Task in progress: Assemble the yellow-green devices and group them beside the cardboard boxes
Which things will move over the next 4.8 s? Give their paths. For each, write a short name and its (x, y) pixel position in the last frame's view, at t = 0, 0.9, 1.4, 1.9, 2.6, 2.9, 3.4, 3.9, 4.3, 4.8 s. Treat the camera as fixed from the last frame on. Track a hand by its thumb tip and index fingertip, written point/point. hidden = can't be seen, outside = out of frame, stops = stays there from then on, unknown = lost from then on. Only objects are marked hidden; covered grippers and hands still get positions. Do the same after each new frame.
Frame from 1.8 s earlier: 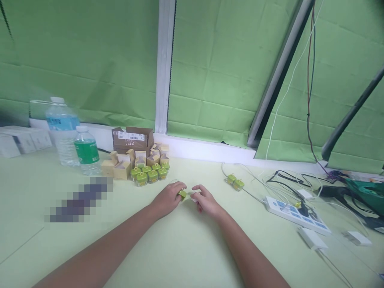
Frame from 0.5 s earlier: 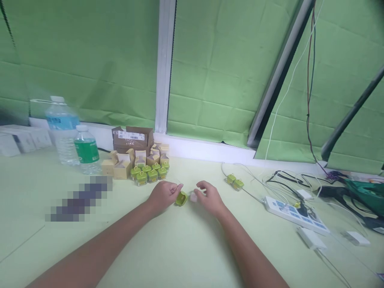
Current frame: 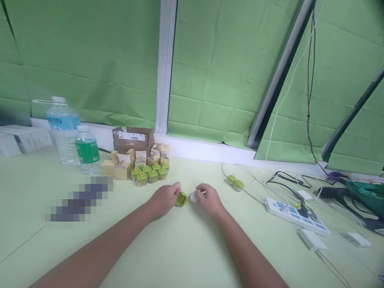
yellow-green device lid: (181, 199) (185, 190) (184, 192) (184, 193) (187, 190) (187, 191) (188, 191) (204, 184) (205, 187) (200, 194)
left hand: (177, 193)/(177, 196) (190, 197)/(188, 189) (190, 197)/(188, 193) (189, 199)/(189, 193) (185, 188)/(187, 187) (187, 192)/(186, 191) (188, 194)/(186, 197) (187, 190)/(182, 194) (188, 197)/(184, 195) (187, 203)/(186, 201)
right hand: (198, 192)/(196, 191) (193, 191)/(190, 187) (192, 193)/(188, 194) (191, 194)/(189, 199) (193, 189)/(190, 189) (192, 189)/(190, 189) (186, 197)/(187, 187) (201, 183)/(204, 180) (202, 186)/(207, 184) (200, 190)/(202, 193)

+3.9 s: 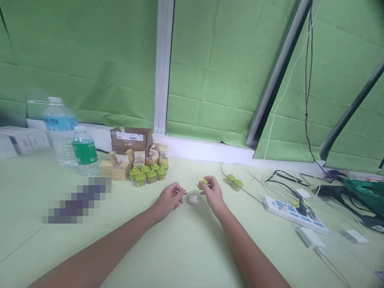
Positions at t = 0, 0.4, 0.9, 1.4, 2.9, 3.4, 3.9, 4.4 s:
yellow-green device lid: (203, 184) (204, 187) (199, 194) (198, 194) (198, 192) (200, 187) (193, 194) (190, 193)
small yellow-green pin: hidden hidden (182, 200) (181, 201) (179, 201) (182, 189) (186, 192) hidden
left hand: (185, 190)/(181, 194) (187, 197)/(183, 195) (186, 203)/(185, 201) (183, 188)/(169, 193) (182, 201)/(183, 203) (183, 189)/(184, 192) (187, 193)/(186, 194) (185, 193)/(189, 194)
right hand: (200, 183)/(203, 180) (201, 186)/(206, 184) (199, 190)/(201, 193) (208, 184)/(209, 184) (203, 199)/(199, 197) (201, 192)/(200, 192) (190, 199)/(191, 197) (187, 196)/(184, 197)

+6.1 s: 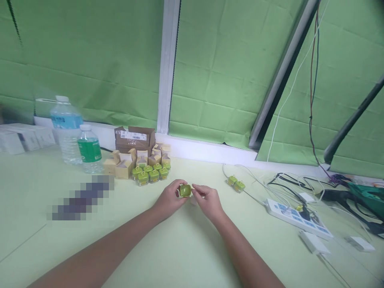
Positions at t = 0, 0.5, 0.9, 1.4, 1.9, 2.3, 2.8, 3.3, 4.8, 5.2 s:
yellow-green device lid: (185, 190) (185, 193) (186, 194) (186, 197) (186, 197) (185, 197) (184, 196) (189, 194) (191, 195) (196, 191)
left hand: (187, 196)/(187, 186) (188, 197)/(188, 190) (187, 199)/(190, 192) (186, 201)/(191, 196) (185, 202)/(192, 198) (184, 202)/(192, 197) (185, 201)/(191, 196) (190, 200)/(193, 191) (188, 192)/(186, 200) (186, 196)/(189, 184)
right hand: (193, 190)/(189, 186) (192, 192)/(190, 190) (192, 194)/(189, 193) (192, 198)/(188, 199) (193, 200)/(189, 201) (191, 199)/(185, 203) (190, 197)/(184, 202) (189, 194)/(188, 192) (189, 195)/(188, 195) (193, 192)/(193, 188)

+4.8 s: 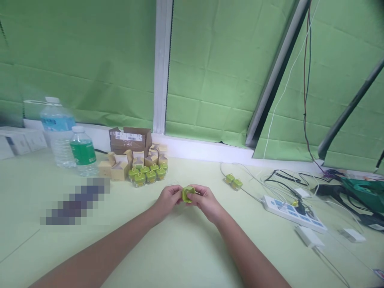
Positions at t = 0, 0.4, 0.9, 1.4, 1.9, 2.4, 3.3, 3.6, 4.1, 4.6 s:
yellow-green device lid: (188, 194) (193, 190) (184, 201) (179, 195) (180, 196) (179, 197) hidden hidden hidden hidden
small white block: hidden hidden hidden (192, 198) (189, 192) (183, 195) stops
left hand: (185, 192)/(183, 199) (184, 196)/(186, 183) (190, 205)/(193, 194) (186, 198)/(185, 193) (184, 198)/(185, 193) (182, 199)/(185, 194) (179, 203)/(185, 198) (182, 202)/(185, 197) (182, 203)/(185, 197) (183, 203)/(189, 197)
right hand: (186, 194)/(185, 195) (190, 191)/(190, 188) (184, 202)/(185, 195) (191, 203)/(190, 198) (189, 190)/(190, 189) (182, 195)/(183, 193) (181, 200)/(179, 196) (181, 199)/(178, 196) (181, 200)/(178, 197) (180, 200)/(182, 194)

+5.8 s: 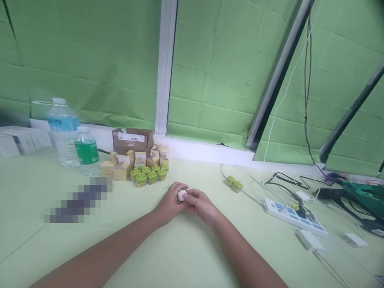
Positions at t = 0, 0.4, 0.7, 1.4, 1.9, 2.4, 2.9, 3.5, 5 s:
yellow-green device lid: (183, 193) (184, 191) (185, 191) (189, 191) (189, 192) (185, 196) (184, 198) (184, 198) (159, 181)
clear plastic device cup: hidden hidden hidden (176, 189) (178, 191) (181, 200) (181, 201) (181, 202) (158, 186)
left hand: (189, 199)/(189, 190) (187, 199)/(189, 186) (191, 198)/(190, 183) (175, 180)/(173, 175) (180, 196)/(179, 182) (188, 207)/(188, 197) (188, 207)/(189, 198) (188, 206)/(191, 196) (187, 246)/(184, 247)
right hand: (186, 195)/(186, 196) (185, 194)/(188, 191) (189, 188)/(187, 192) (194, 188)/(193, 191) (194, 188)/(193, 191) (190, 192)/(188, 193) (189, 195)/(184, 195) (188, 195)/(184, 195) (156, 190)/(163, 179)

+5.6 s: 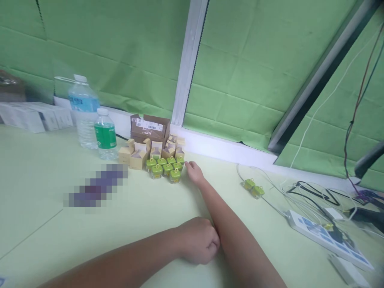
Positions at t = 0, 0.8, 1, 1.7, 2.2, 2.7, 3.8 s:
yellow-green device lid: (258, 190) (258, 190) (258, 190) (258, 190) (256, 190) (214, 193) (216, 189)
clear plastic device cup: (256, 194) (256, 194) (256, 194) (256, 194) (236, 196) (213, 198) (196, 190)
left hand: (208, 250)/(208, 259) (208, 239)/(214, 252) (207, 238)/(215, 251) (207, 237)/(214, 250) (207, 221)/(215, 228) (205, 205)/(202, 182) (203, 195)/(199, 180)
right hand: (185, 162)/(186, 164) (194, 169)/(192, 170) (182, 183)/(186, 172) (189, 181)/(191, 171) (260, 188)/(259, 188) (217, 191)/(216, 192) (216, 185)/(217, 185)

